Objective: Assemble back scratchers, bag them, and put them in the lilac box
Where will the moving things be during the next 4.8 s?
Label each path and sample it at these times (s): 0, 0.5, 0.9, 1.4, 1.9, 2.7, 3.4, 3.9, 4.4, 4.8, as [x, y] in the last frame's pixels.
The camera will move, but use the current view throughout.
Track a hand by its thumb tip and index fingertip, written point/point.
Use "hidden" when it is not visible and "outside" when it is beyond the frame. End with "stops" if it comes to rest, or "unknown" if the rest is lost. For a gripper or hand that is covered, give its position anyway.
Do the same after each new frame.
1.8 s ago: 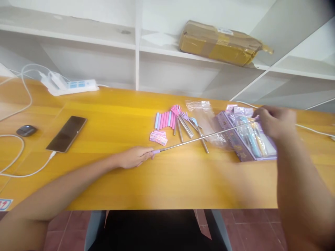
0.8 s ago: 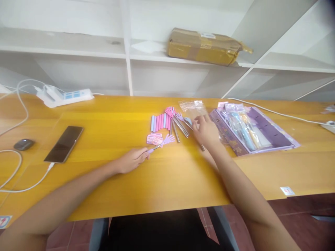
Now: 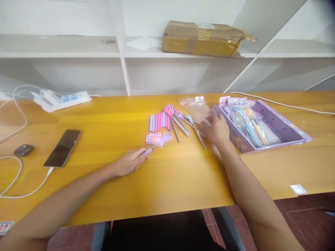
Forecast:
purple telescopic back scratcher: [156, 145] [152, 148] [149, 150] [183, 131] [157, 144] [153, 149] [145, 146] [139, 140] [132, 142] [134, 141]
clear plastic bag: [203, 117] [169, 123] [144, 139] [112, 127] [112, 126] [127, 123] [122, 124] [117, 128] [120, 131] [130, 133]
right hand: [203, 122]/[207, 119] [175, 131]/[175, 132] [161, 146]/[156, 148] [180, 132]/[175, 137] [161, 147]/[158, 148] [157, 153]/[152, 150] [155, 156]/[154, 157] [159, 153]/[153, 149] [154, 161]/[159, 159] [151, 167]/[156, 156]

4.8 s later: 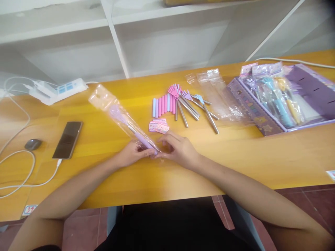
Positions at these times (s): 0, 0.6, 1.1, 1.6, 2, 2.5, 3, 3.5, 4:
purple telescopic back scratcher: [133, 130] [133, 124] [134, 124] [138, 127] [138, 129] [135, 129] [135, 138] [143, 132] [152, 136]
clear plastic bag: [126, 121] [132, 124] [130, 121] [133, 119] [132, 123] [130, 124] [127, 132] [137, 125] [150, 132]
left hand: [154, 151]/[156, 153] [146, 137]/[148, 139] [150, 142]/[152, 144] [154, 148]/[155, 150] [155, 155]/[155, 155] [156, 153]/[157, 153] [157, 158]/[160, 158] [155, 158]/[157, 163] [153, 156]/[153, 163]
right hand: [155, 156]/[160, 144] [166, 146]/[155, 134] [167, 152]/[154, 149] [159, 156]/[157, 154] [158, 151]/[159, 149] [156, 151]/[159, 143] [156, 156]/[164, 152] [155, 159]/[163, 159] [157, 153]/[159, 156]

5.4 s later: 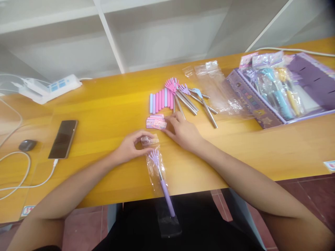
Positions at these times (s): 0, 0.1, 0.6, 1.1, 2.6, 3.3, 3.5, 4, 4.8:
pink label card: [160, 124] [160, 125] [160, 126] [161, 123] [154, 143] [154, 142] [155, 139] [151, 138] [150, 140]
left hand: [152, 148]/[153, 138] [151, 145]/[152, 138] [145, 135]/[141, 133] [143, 135]/[151, 134] [138, 131]/[153, 132] [141, 132]/[153, 131] [149, 141]/[154, 126] [151, 142]/[155, 135] [150, 140]/[152, 137]
right hand: [163, 129]/[166, 120] [163, 129]/[166, 121] [162, 129]/[166, 124] [164, 123]/[169, 124] [162, 141]/[154, 141] [163, 138]/[153, 137] [163, 137]/[152, 132] [165, 141]/[153, 141] [165, 147]/[157, 150]

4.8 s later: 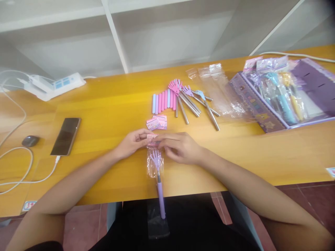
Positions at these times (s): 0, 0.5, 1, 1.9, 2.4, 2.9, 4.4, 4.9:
purple telescopic back scratcher: [159, 181] [159, 183] [161, 181] outside [312, 73] [284, 98] stops
clear plastic bag: [158, 184] [157, 185] [159, 183] outside [316, 66] [283, 95] stops
pink label card: [153, 139] [154, 140] [153, 139] [265, 68] outside [278, 62] stops
light blue handle sleeve: [154, 104] [154, 104] [154, 104] [154, 104] [154, 104] [154, 104] [150, 103] [136, 123]
blue-headed metal scratcher rod: [209, 110] [209, 110] [209, 110] [209, 110] [209, 110] [209, 110] [202, 108] [230, 83]
left hand: [153, 140]/[155, 137] [154, 142]/[155, 138] [153, 140]/[152, 137] [145, 133]/[151, 135] [145, 133]/[152, 136] [146, 136]/[151, 137] [151, 103]/[149, 100] [139, 122]/[140, 123]
right hand: [167, 147]/[159, 150] [167, 146]/[162, 149] [161, 151]/[164, 157] outside [304, 74]/[295, 82] unknown

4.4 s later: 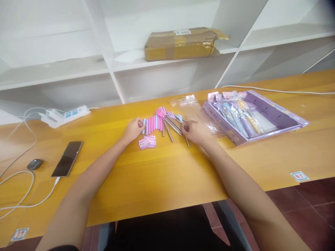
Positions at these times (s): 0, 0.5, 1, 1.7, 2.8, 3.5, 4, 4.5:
light blue handle sleeve: [144, 126] [131, 144] [140, 153] [143, 155] [144, 157] [145, 155] [145, 155] [142, 161]
blue-headed metal scratcher rod: [184, 130] [192, 114] [167, 137] [164, 142] [162, 144] [161, 142] [154, 147] [154, 151]
left hand: [144, 127]/[143, 124] [133, 142]/[135, 144] [137, 154]/[143, 152] [139, 157]/[146, 150] [141, 157]/[147, 153] [140, 157]/[148, 155] [141, 157]/[147, 153] [143, 161]/[147, 161]
right hand: [182, 128]/[187, 132] [188, 116]/[190, 123] [176, 128]/[172, 136] [173, 131]/[170, 139] [169, 135]/[165, 142] [176, 129]/[173, 132] [162, 141]/[161, 140] [159, 152]/[155, 145]

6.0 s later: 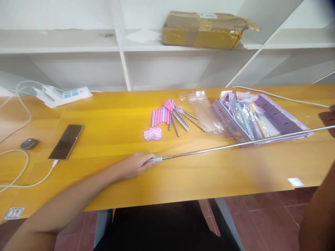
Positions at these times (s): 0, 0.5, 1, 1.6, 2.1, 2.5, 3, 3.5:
light blue handle sleeve: [155, 160] [149, 158] [138, 147] [138, 145] [142, 149] [141, 145] [141, 142] [147, 151]
blue-headed metal scratcher rod: [249, 143] [244, 120] [214, 112] [160, 129] [153, 140] [154, 135] [167, 121] [224, 122]
left hand: [155, 163]/[154, 165] [151, 159]/[147, 167] [140, 148]/[134, 154] [141, 146]/[139, 153] [145, 150]/[140, 158] [142, 146]/[137, 154] [142, 144]/[137, 152] [149, 153]/[143, 158]

